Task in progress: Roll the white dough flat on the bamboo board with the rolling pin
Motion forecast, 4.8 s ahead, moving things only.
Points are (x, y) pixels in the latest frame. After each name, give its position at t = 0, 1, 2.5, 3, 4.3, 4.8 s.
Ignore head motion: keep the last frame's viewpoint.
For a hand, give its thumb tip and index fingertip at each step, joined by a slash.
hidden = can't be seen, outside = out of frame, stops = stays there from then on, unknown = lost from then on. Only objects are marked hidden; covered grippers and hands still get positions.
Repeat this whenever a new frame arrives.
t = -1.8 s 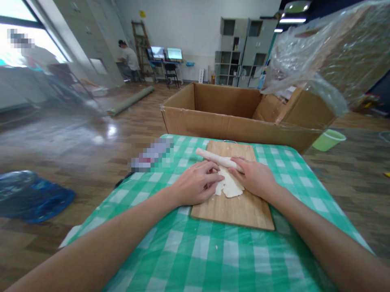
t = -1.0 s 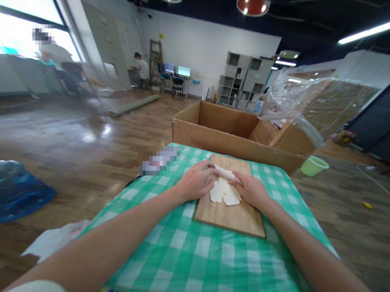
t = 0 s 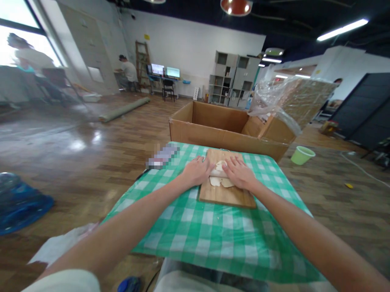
pale wooden rolling pin: (218, 173) (220, 172) (218, 177) (222, 159) (236, 152) (234, 154)
white dough: (221, 177) (221, 177) (221, 177) (221, 177) (231, 181) (230, 181)
left hand: (214, 169)/(212, 168) (218, 163)/(211, 154) (216, 173)/(214, 166) (210, 163)/(211, 153) (232, 167)/(228, 162) (232, 167)/(228, 170)
right hand: (224, 168)/(225, 161) (224, 166)/(227, 157) (222, 178)/(226, 167) (233, 168)/(233, 167) (233, 165)/(234, 167) (232, 166)/(236, 170)

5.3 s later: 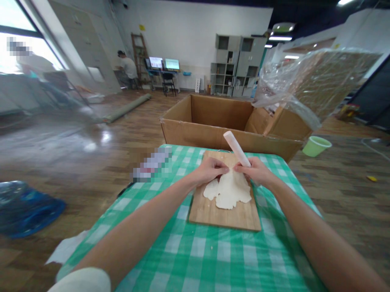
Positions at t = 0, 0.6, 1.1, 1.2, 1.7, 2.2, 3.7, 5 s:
pale wooden rolling pin: (241, 155) (240, 154) (247, 152) (245, 153) (245, 153) (245, 153) (232, 161) (251, 143)
left hand: (230, 171)/(228, 177) (231, 170)/(228, 175) (224, 178)/(226, 171) (225, 177)/(225, 170) (225, 171)/(225, 165) (225, 169)/(224, 166) (229, 173)/(221, 176) (248, 197)/(245, 180)
right hand: (233, 170)/(237, 173) (233, 170)/(238, 174) (236, 166)/(239, 168) (235, 167)/(238, 168) (234, 168)/(236, 168) (235, 167)/(236, 168) (229, 176)/(239, 179) (239, 155)/(252, 165)

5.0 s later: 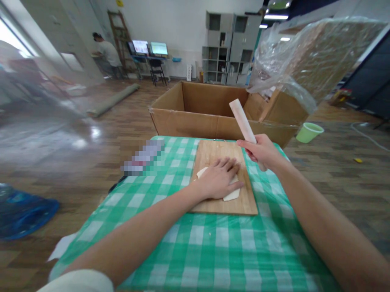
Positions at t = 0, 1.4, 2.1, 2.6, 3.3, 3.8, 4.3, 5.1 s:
pale wooden rolling pin: (247, 130) (220, 162) (222, 163) (221, 158) (224, 169) (224, 164) (222, 156) (220, 154)
left hand: (245, 184)/(241, 168) (208, 135)/(209, 142) (220, 152)/(219, 151) (214, 135)/(213, 137) (221, 162)/(217, 160) (223, 155)/(218, 154) (220, 141)/(219, 140) (218, 140)/(217, 138)
right hand: (235, 142)/(248, 152) (224, 170)/(237, 172) (225, 156)/(224, 154) (224, 144)/(223, 142) (226, 166)/(232, 158) (227, 159)/(230, 151) (224, 144)/(226, 139) unknown

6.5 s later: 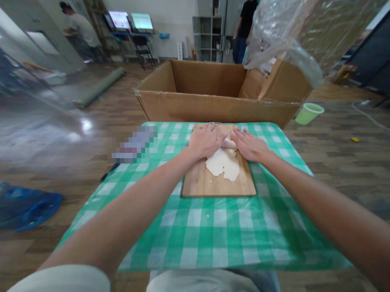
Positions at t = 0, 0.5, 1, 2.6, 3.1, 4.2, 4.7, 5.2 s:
pale wooden rolling pin: (227, 144) (226, 136) (226, 141) (217, 141) (220, 144) (223, 163) (220, 142) (219, 138)
left hand: (225, 135)/(219, 128) (228, 120)/(219, 117) (225, 134)/(218, 129) (212, 130)/(213, 123) (216, 135)/(209, 124) (221, 163)/(204, 148) (217, 133)/(215, 130) (210, 124)/(211, 120)
right hand: (231, 136)/(230, 132) (231, 128)/(227, 122) (228, 137)/(230, 128) (219, 130)/(217, 127) (221, 139)/(221, 131) (228, 175)/(228, 151) (222, 131)/(226, 125) (222, 121)/(225, 122)

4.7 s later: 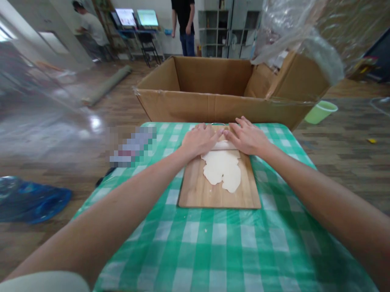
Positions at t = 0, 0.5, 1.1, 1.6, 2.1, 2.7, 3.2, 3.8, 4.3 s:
pale wooden rolling pin: (222, 145) (222, 140) (224, 148) (222, 172) (223, 183) (222, 185) (219, 175) (217, 197) (217, 198)
left hand: (219, 136)/(217, 132) (213, 125)/(214, 121) (221, 143)/(211, 141) (222, 183)/(210, 162) (220, 203)/(209, 172) (207, 182)/(205, 179) (205, 165)/(204, 155) (211, 211)/(206, 181) (213, 215)/(204, 184)
right hand: (225, 134)/(229, 127) (225, 123)/(228, 123) (230, 144)/(234, 136) (233, 190)/(240, 165) (231, 219)/(241, 180) (242, 183)/(241, 192) (234, 166)/(236, 156) (232, 208)/(233, 181) (229, 219)/(234, 185)

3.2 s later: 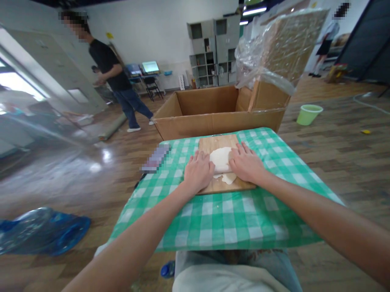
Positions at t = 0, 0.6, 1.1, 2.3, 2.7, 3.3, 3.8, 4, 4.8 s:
pale wooden rolling pin: (222, 169) (222, 182) (222, 182) (225, 158) (224, 158) (224, 166) (223, 176) (224, 178) (220, 186)
left hand: (210, 162)/(209, 157) (219, 192)/(212, 172) (221, 194)/(211, 174) (216, 142)/(215, 140) (215, 145)/(215, 144) (222, 162)/(214, 153) (227, 188)/(214, 165) (227, 197)/(215, 169) (209, 182)/(214, 176)
right hand: (232, 160)/(233, 154) (233, 187)/(232, 169) (233, 195)/(233, 172) (225, 142)/(224, 138) unknown

